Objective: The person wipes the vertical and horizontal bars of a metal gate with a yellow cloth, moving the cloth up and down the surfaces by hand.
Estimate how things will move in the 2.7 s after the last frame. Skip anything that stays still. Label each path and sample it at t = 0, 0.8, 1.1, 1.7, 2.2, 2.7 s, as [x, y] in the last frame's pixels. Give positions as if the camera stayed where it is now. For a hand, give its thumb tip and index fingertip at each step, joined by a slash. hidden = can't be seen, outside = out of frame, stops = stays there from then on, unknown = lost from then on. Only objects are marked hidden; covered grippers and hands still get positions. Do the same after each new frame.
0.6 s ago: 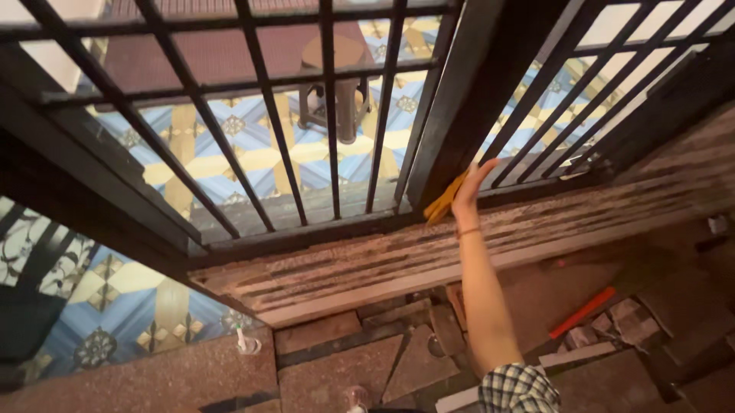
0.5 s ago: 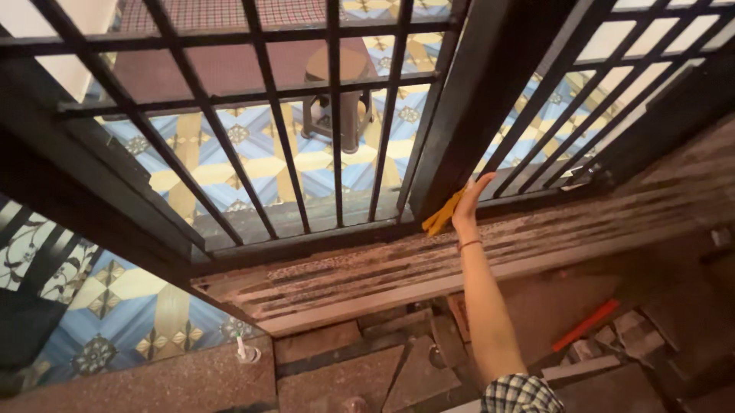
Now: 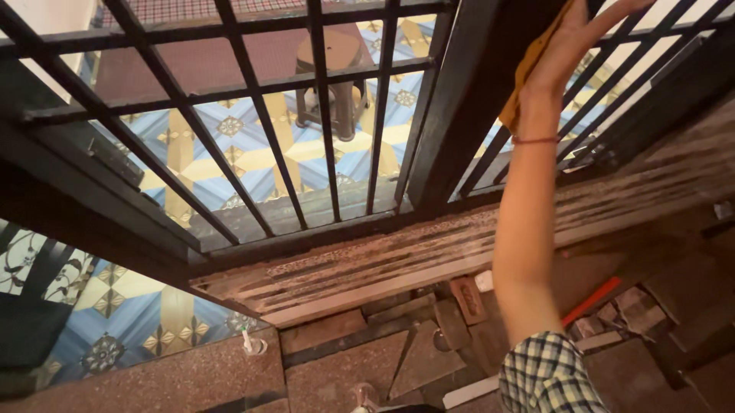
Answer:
yellow cloth: [531, 63] [519, 72] [535, 67] [501, 80] [472, 87] [523, 12]
left hand: [561, 19]/outside [555, 34]/[593, 15] [536, 65]/[567, 31] [497, 190]/[490, 131] [298, 192]/[238, 149] [218, 171]/[175, 125]
right hand: [625, 38]/outside [571, 63]/[594, 36] [478, 75]/[525, 29] [449, 103]/[474, 62] [431, 102]/[434, 83] [458, 42]/[465, 20]

